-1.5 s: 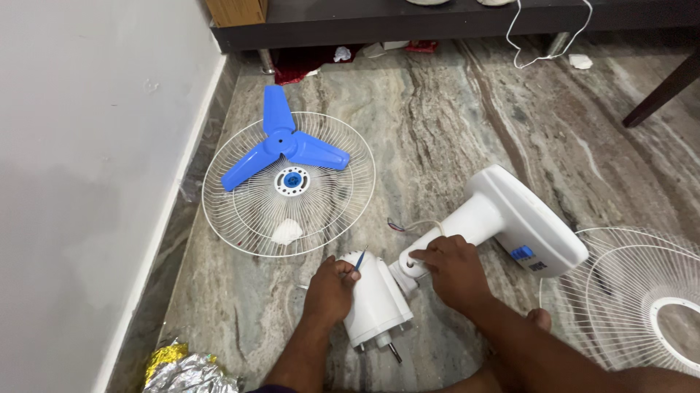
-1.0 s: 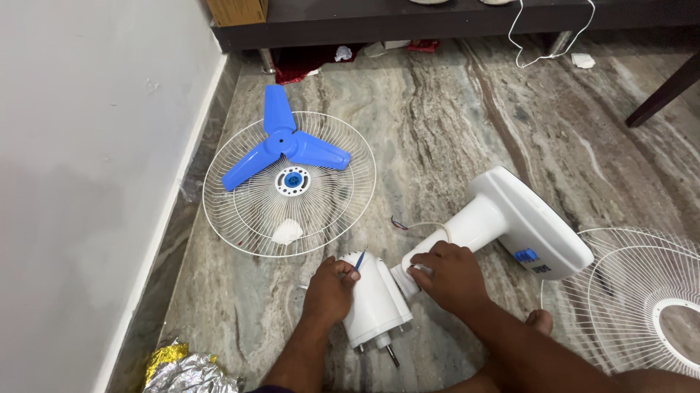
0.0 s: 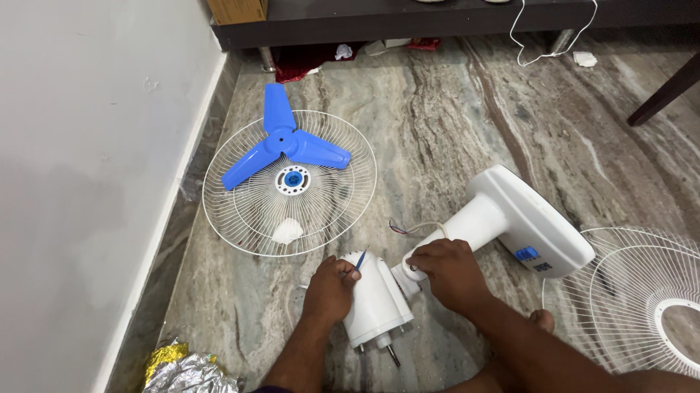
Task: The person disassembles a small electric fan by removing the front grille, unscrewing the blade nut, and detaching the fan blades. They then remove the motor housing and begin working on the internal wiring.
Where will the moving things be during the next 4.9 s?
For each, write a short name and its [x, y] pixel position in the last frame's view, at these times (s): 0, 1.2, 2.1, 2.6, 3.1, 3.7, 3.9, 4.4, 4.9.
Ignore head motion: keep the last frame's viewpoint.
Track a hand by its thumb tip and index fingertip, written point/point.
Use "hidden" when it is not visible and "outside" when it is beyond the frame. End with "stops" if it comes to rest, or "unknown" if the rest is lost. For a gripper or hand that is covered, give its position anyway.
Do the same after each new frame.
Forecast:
thin blue stick tool: [361, 260] [359, 260] [360, 262] [359, 263] [361, 262] [361, 262] [325, 254] [310, 295] hidden
small white plastic piece: hidden hidden hidden hidden hidden [430, 238] [449, 225] [412, 260] [349, 270]
left hand: [357, 274]/[353, 274] [356, 274]/[353, 273] [357, 276]/[352, 277] [357, 277]/[352, 278] [358, 274]/[354, 276] [358, 276]/[354, 277] [326, 266]/[325, 264] [295, 286]/[288, 284] [341, 263]/[351, 262]
right hand: [427, 270]/[413, 262] [430, 264]/[424, 267] [432, 259]/[429, 264] [430, 267]/[421, 270] [432, 267]/[423, 271] [429, 243]/[432, 232] [446, 228]/[450, 220] [409, 267]/[411, 256] [394, 280]/[397, 252]

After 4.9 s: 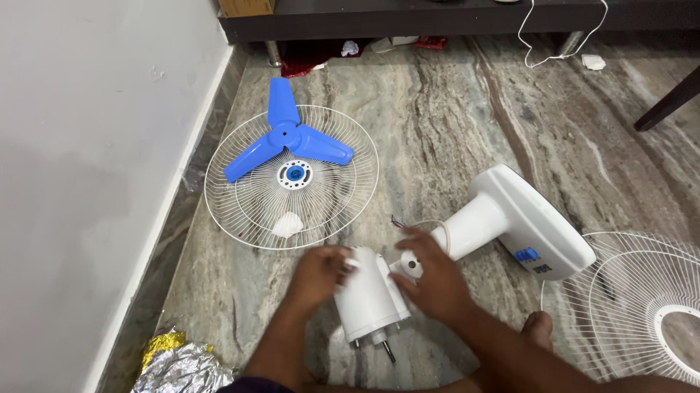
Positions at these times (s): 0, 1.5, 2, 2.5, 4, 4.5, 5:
small blue-handled scissors: hidden hidden hidden hidden [414, 298] [415, 281] [410, 298]
white fan cable with colored wires: [434, 223] [425, 224] [471, 213] [472, 214] [419, 288] [426, 279] [398, 292]
small white plastic piece: [351, 263] hidden hidden hidden [299, 316] stops
left hand: [344, 255]/[354, 255] [313, 282]/[314, 280] [315, 281]/[319, 275] [324, 295]/[321, 283] [411, 303]/[406, 294] [390, 273]/[375, 256] [387, 268]/[397, 274]
right hand: [396, 275]/[401, 247] [420, 254]/[418, 250] [466, 221]/[463, 225] [470, 223]/[465, 226] [429, 292]/[414, 304] [427, 288]/[413, 302] [424, 298]/[410, 314]

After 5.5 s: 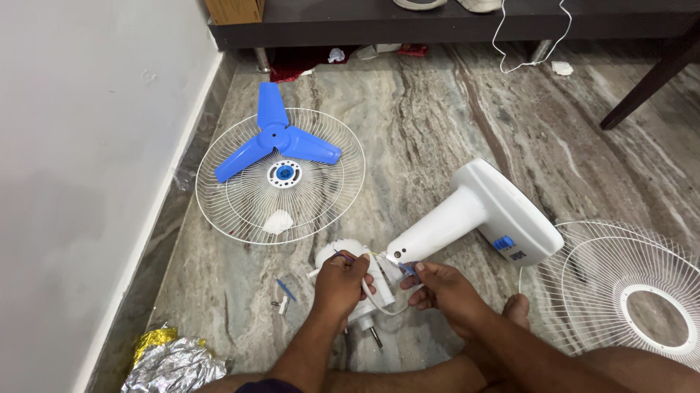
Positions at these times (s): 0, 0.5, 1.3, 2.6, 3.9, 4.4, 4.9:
small blue-handled scissors: [404, 266] [397, 277] [401, 287] [420, 265] [399, 285] stops
white fan cable with colored wires: [366, 289] [374, 292] [375, 285] [369, 279] [370, 272] stops
left hand: [366, 256]/[367, 267] [379, 266]/[377, 269] [383, 272]/[375, 273] [391, 266]/[391, 281] [387, 259]/[387, 271] stops
right hand: [421, 267]/[407, 278] [403, 283]/[390, 271] [405, 286]/[392, 275] [413, 264]/[410, 270] [392, 293]/[389, 294] stops

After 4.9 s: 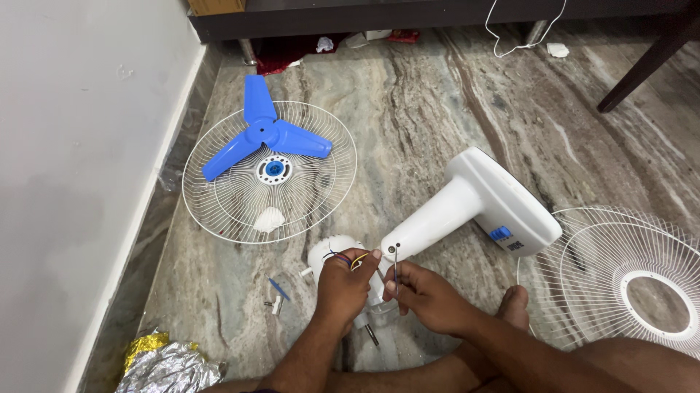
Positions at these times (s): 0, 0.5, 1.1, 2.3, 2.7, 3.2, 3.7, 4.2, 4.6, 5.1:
small blue-handled scissors: [395, 277] [394, 278] [403, 265] [397, 275] [405, 271] [414, 256] [407, 267] [402, 271] stops
white fan cable with colored wires: [362, 267] [363, 268] [367, 268] [366, 267] [367, 267] [372, 269] [381, 275] stops
left hand: [379, 251]/[380, 267] [381, 252]/[383, 265] [372, 250]/[378, 260] [379, 254]/[384, 263] [379, 252]/[385, 261] [365, 254]/[369, 253] [383, 259]/[389, 266] [389, 261]/[389, 266] [384, 258]/[389, 255] [384, 259]/[391, 258]
right hand: [389, 287]/[385, 289] [387, 289]/[386, 293] [399, 266]/[396, 278] [394, 288]/[395, 297] [399, 279]/[397, 289] [408, 258]/[403, 272] [400, 281]/[399, 279] [400, 290]/[399, 282] [401, 281]/[395, 283] [401, 282]/[394, 288]

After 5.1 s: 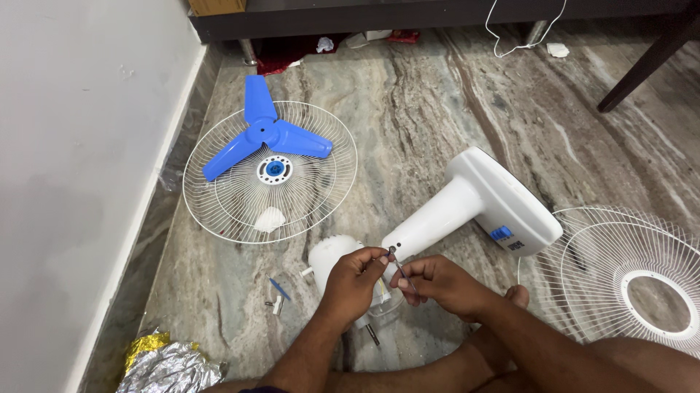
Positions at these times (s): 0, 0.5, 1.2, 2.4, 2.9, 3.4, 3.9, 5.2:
small blue-handled scissors: [401, 272] [401, 273] [407, 269] [406, 266] [409, 260] [417, 250] [424, 247] [415, 256]
white fan cable with colored wires: [378, 275] [379, 276] [375, 274] [368, 275] [366, 273] [383, 282] [392, 290] [395, 289]
left hand: [385, 259]/[392, 259] [384, 259]/[392, 259] [385, 257]/[389, 262] [385, 261]/[384, 268] [359, 255]/[378, 254] [383, 259]/[395, 258] [401, 272]/[407, 280] [393, 266]/[398, 271]
right hand: [402, 283]/[394, 288] [401, 282]/[395, 287] [398, 289]/[405, 282] [400, 280]/[404, 281] [401, 278]/[402, 273] [406, 262]/[403, 259] [408, 259]/[412, 254] [403, 270]/[401, 273]

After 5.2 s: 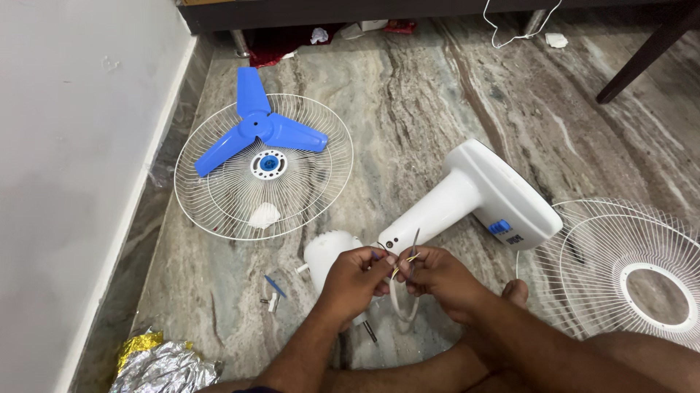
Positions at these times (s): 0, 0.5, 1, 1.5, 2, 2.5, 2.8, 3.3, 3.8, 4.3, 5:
small blue-handled scissors: [412, 250] [416, 247] [412, 250] [416, 248] [410, 252] [409, 252] [411, 251] [414, 250] [397, 271] stops
white fan cable with colored wires: [393, 284] [401, 278] [388, 287] [384, 288] [377, 278] [379, 274] [367, 282] stops
left hand: [390, 261]/[396, 265] [396, 264]/[392, 267] [385, 264]/[389, 269] [392, 260]/[391, 264] [374, 246]/[382, 269] [381, 250]/[388, 276] [349, 246]/[375, 269] [388, 254]/[389, 267] [377, 247]/[377, 265] [378, 247]/[380, 257] [378, 250]/[370, 257]
right hand: [401, 264]/[398, 267] [404, 256]/[401, 266] [399, 261]/[399, 267] [403, 256]/[401, 265] [397, 262]/[396, 272] [396, 260]/[394, 270] [396, 260]/[395, 270] [399, 259]/[396, 268] [390, 279]/[389, 283] [386, 284]/[390, 293] [388, 289]/[393, 293]

